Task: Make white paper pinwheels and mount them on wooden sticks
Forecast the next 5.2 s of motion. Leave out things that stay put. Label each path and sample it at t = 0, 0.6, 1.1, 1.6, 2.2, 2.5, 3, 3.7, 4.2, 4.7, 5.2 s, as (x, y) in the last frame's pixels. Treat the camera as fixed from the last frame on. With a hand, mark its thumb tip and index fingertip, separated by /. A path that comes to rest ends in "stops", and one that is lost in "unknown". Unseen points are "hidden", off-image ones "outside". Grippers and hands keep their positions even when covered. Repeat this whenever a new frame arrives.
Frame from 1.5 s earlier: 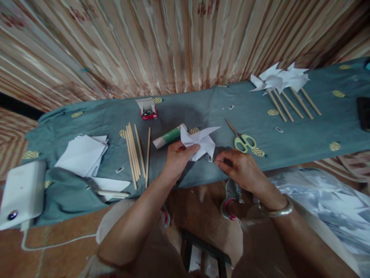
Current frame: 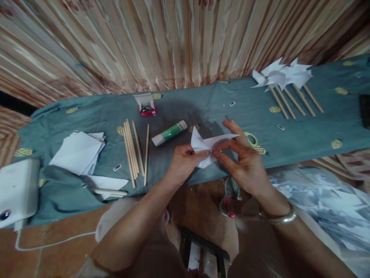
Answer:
small metal thumbtack: (211, 151) (212, 151) (211, 151) (212, 151) (212, 149) (208, 144) (212, 153) (211, 152) stops
right hand: (216, 151)/(214, 154) (217, 152)/(215, 154) (216, 152)/(215, 154) (215, 152)/(215, 154) (214, 151)/(214, 152) (224, 144)/(228, 137) (213, 155)/(215, 151) (212, 153)/(213, 152) (212, 154)/(213, 152) (211, 158)/(212, 150) (210, 155)/(211, 149)

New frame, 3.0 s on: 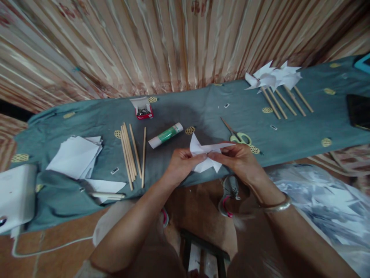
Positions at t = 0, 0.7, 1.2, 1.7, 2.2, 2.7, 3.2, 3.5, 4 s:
white paper pinwheel: (206, 154) (206, 152) (206, 152) (205, 151) (206, 151) (205, 151) (203, 151) (202, 152) (196, 152)
small metal thumbtack: (207, 154) (206, 153) (206, 152) (206, 152) (206, 152) (205, 152) (203, 152) (202, 153) (196, 153)
left hand: (212, 157)/(207, 158) (209, 154)/(206, 154) (208, 154)/(205, 155) (207, 153)/(205, 153) (208, 154)/(205, 151) (208, 154)/(204, 154) (207, 154)/(202, 153) (206, 155)/(201, 154) (203, 155)/(197, 153)
right hand: (207, 156)/(210, 152) (207, 155)/(208, 153) (206, 155)/(208, 153) (205, 159)/(207, 151) (204, 156)/(206, 150) (202, 156)/(207, 158) (202, 156)/(204, 156) (201, 155)/(202, 156) (195, 155)/(199, 155)

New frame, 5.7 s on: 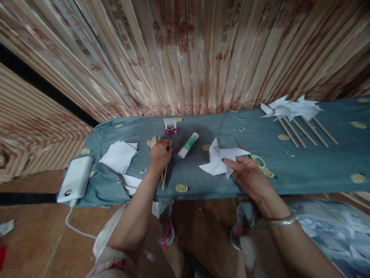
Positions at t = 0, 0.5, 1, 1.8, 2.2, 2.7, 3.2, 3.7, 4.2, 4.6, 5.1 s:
white paper pinwheel: (221, 160) (214, 167) (205, 186) (211, 184) (211, 182) (210, 175) (210, 173) (214, 174) (216, 176) (223, 171) (223, 169)
wooden stick: (166, 167) (182, 169) (208, 173) (212, 175) (213, 175) (202, 186) (191, 198) (197, 203) (201, 203) (205, 199) (204, 199)
small metal thumbtack: (223, 160) (215, 168) hidden hidden hidden hidden (211, 171) (215, 173) (217, 175) (224, 170) hidden
left hand: (170, 147)/(172, 143) (180, 150)/(183, 148) (207, 175)/(207, 173) (209, 179)/(212, 178) (209, 179)/(210, 179) (213, 178)/(214, 177) (209, 176)/(210, 177) (215, 182)/(214, 179) (217, 183)/(216, 179) (221, 182)/(219, 190) (217, 184)/(218, 192)
right hand: (222, 160)/(227, 163) (214, 169)/(218, 177) (216, 187)/(209, 183) (219, 186)/(214, 179) (224, 183)/(216, 178) (215, 172)/(210, 173) (212, 170)/(210, 172) (214, 175)/(215, 177) (218, 175)/(215, 174) (222, 171)/(221, 172) (221, 169)/(224, 173)

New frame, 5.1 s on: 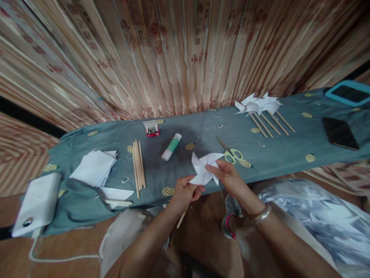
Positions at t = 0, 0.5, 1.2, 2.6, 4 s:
white paper pinwheel: (205, 168) (204, 168) (203, 169) (211, 153) (204, 163)
wooden stick: (191, 199) (192, 201) (192, 202) (198, 184) (206, 200)
left hand: (201, 183)/(203, 190) (201, 183)/(203, 190) (202, 184)/(203, 191) (207, 175)/(207, 181) (213, 190)/(214, 192)
right hand: (203, 168)/(207, 171) (204, 168)/(205, 169) (203, 168)/(204, 170) (210, 151)/(209, 152) (203, 163)/(202, 163)

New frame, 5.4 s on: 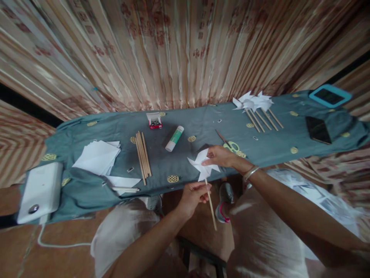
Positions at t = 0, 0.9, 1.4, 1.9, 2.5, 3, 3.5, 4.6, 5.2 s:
white paper pinwheel: (203, 164) (203, 165) (203, 165) (203, 165) (203, 164) (203, 165) (209, 156) (209, 136) (207, 133)
wooden stick: (209, 196) (211, 195) (210, 195) (211, 194) (211, 194) (211, 194) (214, 187) (211, 165) (209, 161)
small metal thumbtack: hidden hidden hidden hidden hidden hidden (209, 156) (209, 136) (207, 133)
left hand: (214, 186)/(213, 188) (216, 186)/(213, 190) (215, 187)/(213, 190) (216, 187)/(213, 190) (216, 187)/(214, 191) (216, 187)/(214, 190) (220, 180)/(217, 185) (219, 157)/(215, 161) (216, 154)/(212, 157)
right hand: (201, 166)/(207, 164) (202, 166)/(206, 164) (202, 166)/(204, 161) (201, 168)/(203, 164) (201, 167)/(203, 165) (201, 168)/(204, 164) (208, 150)/(208, 154) (219, 134)/(217, 139) (217, 132)/(218, 138)

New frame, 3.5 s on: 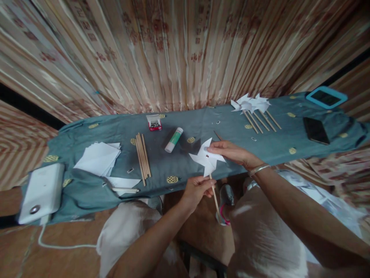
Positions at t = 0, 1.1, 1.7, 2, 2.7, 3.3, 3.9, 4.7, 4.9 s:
white paper pinwheel: (207, 157) (208, 137) (205, 134) (203, 135) (199, 131) (208, 134) stops
wooden stick: (213, 187) (209, 165) (207, 161) (206, 162) (202, 157) (206, 161) stops
small metal thumbtack: (207, 157) (208, 137) (205, 134) (203, 135) (199, 131) (208, 134) stops
left hand: (218, 180)/(216, 185) (217, 157)/(213, 161) (214, 154)/(210, 157) (212, 153)/(210, 156) (207, 151)/(205, 152) (213, 155)/(209, 158) stops
right hand: (207, 150)/(207, 155) (217, 135)/(215, 140) (215, 133)/(216, 139) (214, 133)/(216, 138) (213, 135)/(214, 139) (216, 130)/(215, 132) (214, 132)/(218, 138) (213, 135)/(216, 140) (213, 136)/(215, 140)

